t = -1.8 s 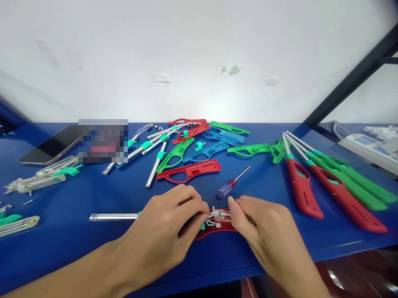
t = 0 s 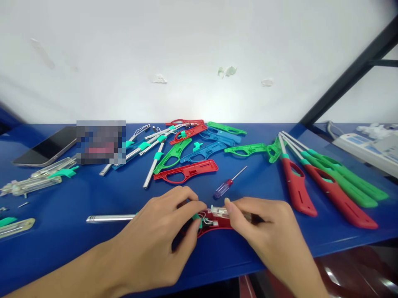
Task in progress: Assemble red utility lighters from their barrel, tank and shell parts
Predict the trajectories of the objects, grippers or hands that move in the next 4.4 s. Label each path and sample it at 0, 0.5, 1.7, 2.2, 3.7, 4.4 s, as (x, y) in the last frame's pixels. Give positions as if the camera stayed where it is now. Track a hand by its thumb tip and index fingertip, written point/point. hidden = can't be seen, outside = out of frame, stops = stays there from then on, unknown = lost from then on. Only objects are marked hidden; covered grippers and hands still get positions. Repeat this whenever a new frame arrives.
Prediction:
left hand: (195, 216)/(211, 215) (200, 223)/(211, 219) (201, 224)/(210, 219) (201, 223)/(211, 218) (203, 224)/(211, 229) (202, 223)/(206, 233)
right hand: (226, 202)/(238, 229) (226, 198)/(226, 212) (221, 197)/(232, 210) (223, 198)/(232, 212) (223, 197)/(234, 212) (222, 198)/(231, 212)

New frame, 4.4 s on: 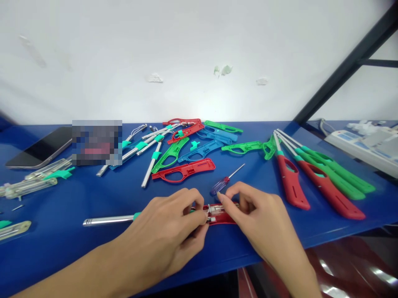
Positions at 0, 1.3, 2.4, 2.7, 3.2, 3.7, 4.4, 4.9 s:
red lighter body shell: (216, 219) (215, 228) (213, 228) (213, 229) (213, 229) (216, 228) (207, 221) (207, 220)
metal lighter barrel with green collar: (113, 220) (150, 187) (149, 188) (150, 188) (149, 188) (150, 187) (96, 209) (89, 213)
clear lighter fuel tank: (220, 209) hidden hidden hidden hidden (227, 221) (224, 215) (223, 214)
left hand: (201, 219)/(204, 229) (198, 216)/(212, 216) (198, 216)/(211, 217) (198, 217)/(210, 217) (198, 216)/(210, 217) (189, 212)/(209, 204) (156, 209)/(172, 208) (154, 210)/(168, 219)
right hand: (219, 195)/(229, 208) (224, 223)/(202, 216) (221, 223)/(209, 223) (221, 224)/(210, 224) (221, 224)/(208, 224) (215, 239)/(211, 218) (219, 225)/(210, 216) (217, 225)/(210, 219)

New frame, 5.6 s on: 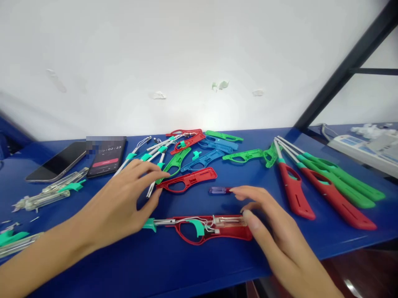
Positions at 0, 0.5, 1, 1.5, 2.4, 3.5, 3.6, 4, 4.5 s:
red lighter body shell: (213, 229) (213, 229) (213, 229) (213, 229) (213, 229) (213, 229) (213, 229) (208, 236) (210, 234)
metal lighter barrel with green collar: (147, 223) (147, 223) (147, 223) (147, 223) (147, 223) (147, 223) (142, 224) (123, 224) (102, 225)
red lighter cover shell: (191, 141) (191, 141) (191, 141) (193, 138) (224, 183) (233, 209) (232, 207) (219, 224) (216, 227)
left hand: (157, 189)/(169, 179) (157, 186)/(165, 181) (156, 181)/(164, 179) (191, 144)/(189, 135) (200, 195)/(222, 163) (152, 212)/(196, 201) (146, 210)/(192, 198) (148, 222)/(180, 210) (168, 226)/(185, 219)
right hand: (245, 217)/(234, 194) (275, 196)/(268, 183) (281, 184)/(281, 177) (279, 187)/(280, 178) (258, 209)/(277, 178) (268, 208)/(262, 200) (257, 213)/(255, 196) (239, 234)/(238, 209) (233, 234)/(231, 213)

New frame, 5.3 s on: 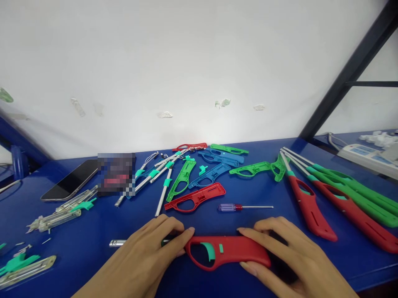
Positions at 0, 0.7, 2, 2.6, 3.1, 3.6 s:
red lighter body shell: (223, 258) (216, 259) (224, 258) (224, 257) (223, 256) (227, 267)
metal lighter barrel with green collar: (118, 243) hidden (121, 239) (122, 240) (111, 253) (119, 257)
red lighter cover shell: (228, 249) (238, 241) (227, 249) (227, 249) (226, 248) (228, 259)
left hand: (162, 244)/(198, 239) (158, 231)/(195, 218) (170, 242)/(195, 237) (167, 243)/(196, 238) (190, 249)/(196, 241) (193, 255)/(213, 249)
right hand: (247, 261)/(240, 231) (260, 245)/(254, 225) (246, 262)/(242, 235) (245, 262)/(237, 232) (246, 260)/(245, 235) (234, 275)/(226, 252)

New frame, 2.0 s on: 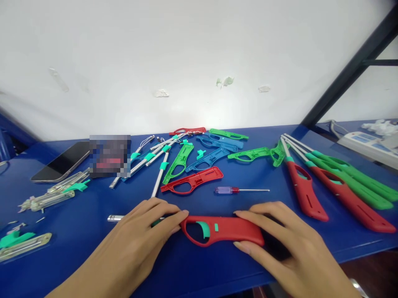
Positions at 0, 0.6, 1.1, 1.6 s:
red lighter body shell: (219, 236) (219, 235) (218, 234) (222, 244)
metal lighter barrel with green collar: (117, 219) (118, 220) (105, 232) (116, 235)
red lighter cover shell: (222, 228) (222, 228) (221, 227) (223, 237)
left hand: (165, 222)/(191, 217) (162, 222)/(191, 218) (185, 227)/(192, 220) (188, 233)/(208, 228)
right hand: (240, 239)/(237, 216) (238, 239)/(232, 213) (240, 237)/(240, 216) (228, 251)/(221, 230)

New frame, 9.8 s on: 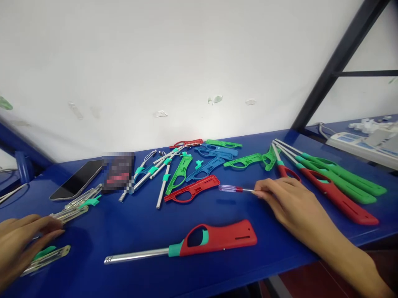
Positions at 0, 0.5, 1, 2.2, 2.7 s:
right hand: (257, 192)/(258, 195) (258, 198)/(257, 196) (258, 200)/(256, 196) unknown

